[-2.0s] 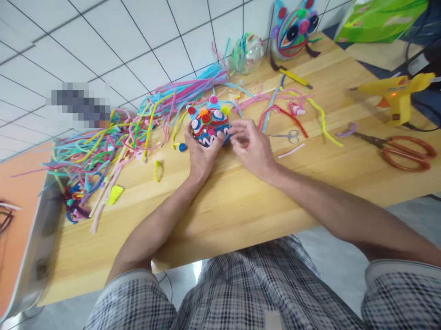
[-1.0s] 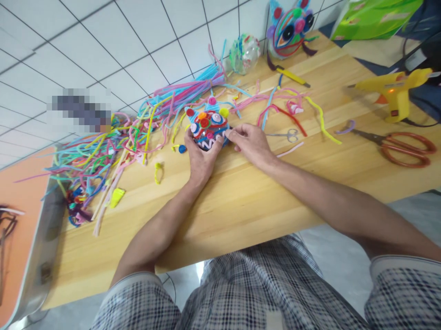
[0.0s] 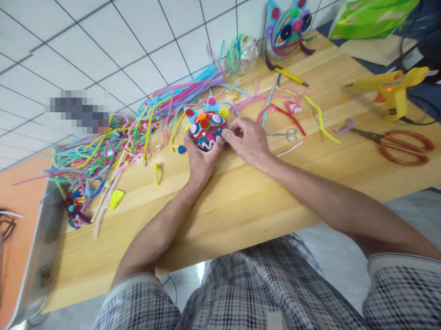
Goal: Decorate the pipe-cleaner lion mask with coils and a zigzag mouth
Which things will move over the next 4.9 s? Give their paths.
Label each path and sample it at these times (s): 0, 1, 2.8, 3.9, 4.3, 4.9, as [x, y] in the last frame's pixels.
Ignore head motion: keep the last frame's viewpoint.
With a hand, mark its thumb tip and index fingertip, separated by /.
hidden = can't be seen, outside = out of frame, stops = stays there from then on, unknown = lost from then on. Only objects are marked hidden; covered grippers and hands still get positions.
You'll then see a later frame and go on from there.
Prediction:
left hand: [223, 138]/[195, 125] [222, 138]/[195, 124] [196, 139]/[196, 123] [210, 146]/[199, 125] [207, 143]/[199, 126] [221, 145]/[198, 123]
right hand: [223, 132]/[229, 135] [228, 134]/[227, 137] [222, 128]/[228, 125] [219, 130]/[229, 127] [219, 131]/[229, 127] [218, 137]/[227, 130]

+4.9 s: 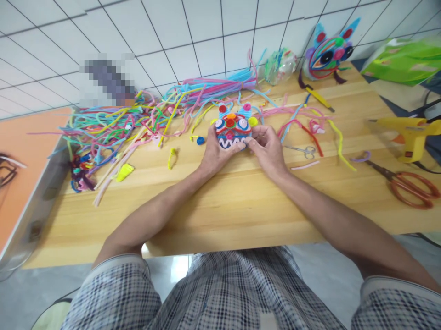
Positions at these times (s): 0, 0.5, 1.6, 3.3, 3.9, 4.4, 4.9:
left hand: [244, 145]/[224, 119] [245, 142]/[224, 122] [247, 143]/[223, 120] [231, 137]/[229, 121] [232, 146]/[227, 122] [230, 147]/[227, 125] [233, 150]/[225, 120]
right hand: [243, 137]/[252, 133] [241, 137]/[250, 134] [244, 138]/[250, 134] [241, 144]/[249, 114] [232, 142]/[249, 108] [234, 146]/[252, 105] [240, 145]/[255, 108]

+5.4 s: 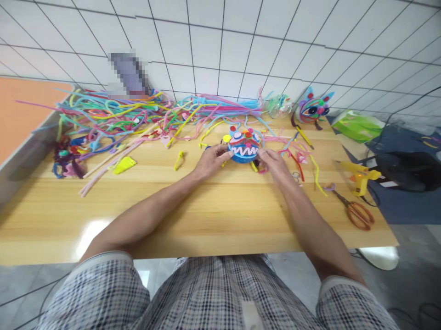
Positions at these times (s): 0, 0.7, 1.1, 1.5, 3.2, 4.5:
colorful pipe-cleaner lion mask: [243, 146] [245, 122] [266, 60] [245, 111] [235, 178] [241, 154]
left hand: [233, 153]/[232, 154] [227, 129]/[229, 124] [236, 74]/[242, 65] [228, 117]/[230, 106] [217, 179]/[224, 171] [227, 160]/[233, 154]
right hand: [257, 150]/[256, 157] [256, 128]/[256, 127] [287, 67]/[282, 71] [262, 118]/[261, 108] [252, 178]/[245, 175] [252, 159]/[247, 157]

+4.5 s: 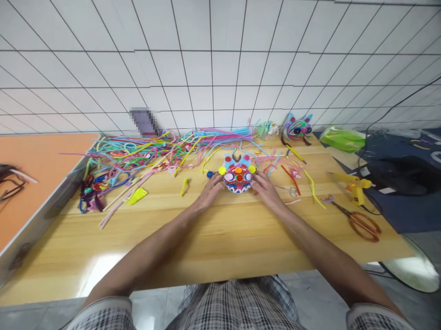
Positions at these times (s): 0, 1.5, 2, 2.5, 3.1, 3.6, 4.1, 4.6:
colorful pipe-cleaner lion mask: [238, 176] [240, 168] [240, 168] [240, 168] [240, 168] [240, 168] [240, 169] [244, 139]
red pipe cleaner: [292, 178] hidden [278, 210] [275, 203] [278, 222] stops

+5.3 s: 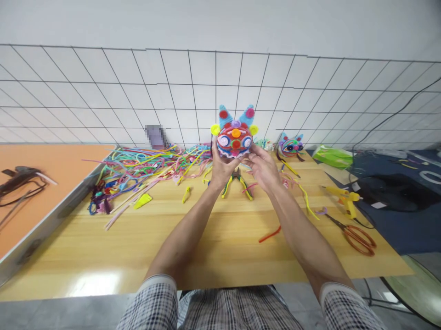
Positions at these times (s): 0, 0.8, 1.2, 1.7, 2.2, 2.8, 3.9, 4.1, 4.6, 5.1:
colorful pipe-cleaner lion mask: [235, 139] [233, 140] [233, 136] [226, 136] [226, 137] [229, 140] [223, 145] [217, 139] [225, 137] [209, 133]
left hand: [248, 155]/[219, 132] [245, 156]/[220, 134] [223, 147]/[232, 147] [211, 142]/[227, 145] [211, 147]/[227, 141] [214, 149]/[229, 144] [210, 152]/[222, 148] [203, 148]/[215, 143] [209, 147]/[222, 142] [197, 142]/[211, 136]
right hand: [246, 155]/[244, 150] [238, 122]/[243, 123] [238, 117]/[249, 121] [242, 126]/[245, 125] [254, 146]/[259, 139] [241, 184]/[240, 188] [281, 185]/[279, 188] [285, 182]/[283, 184] [285, 180]/[285, 180] [296, 178]/[292, 178]

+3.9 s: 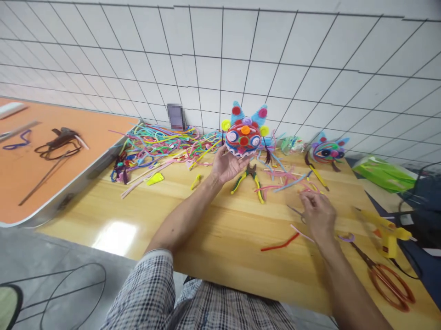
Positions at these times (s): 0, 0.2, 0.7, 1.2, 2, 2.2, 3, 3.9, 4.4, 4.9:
colorful pipe-cleaner lion mask: [243, 137] [237, 129] [247, 128] [230, 120] [239, 124] [237, 123] [245, 129] [242, 125] [246, 128] [253, 132]
left hand: [227, 143]/[241, 140] [220, 137]/[235, 133] [227, 137]/[242, 133] [214, 129]/[231, 125] [219, 132]/[237, 128] [217, 132]/[236, 127] [224, 136]/[243, 131] [221, 133]/[239, 129] [226, 135]/[244, 131] [232, 138]/[249, 133]
right hand: [302, 195]/[299, 198] [308, 194]/[305, 194] [308, 191]/[308, 190] [324, 192]/[319, 189] [304, 194]/[303, 192] [303, 195]/[302, 193] [302, 194]/[301, 193] [300, 195]/[300, 194] [299, 193]/[299, 191] [277, 188]/[277, 178]

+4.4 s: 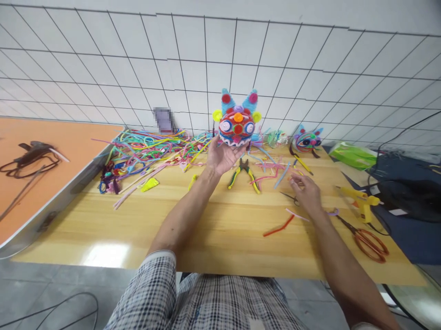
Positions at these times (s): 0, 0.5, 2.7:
colorful pipe-cleaner lion mask: [237, 125] [244, 128] [246, 166]
left hand: [219, 133]/[235, 128] [225, 135]/[240, 129] [238, 174]/[243, 169]
right hand: [290, 180]/[289, 178] [272, 176]/[270, 167] [252, 177]/[256, 170]

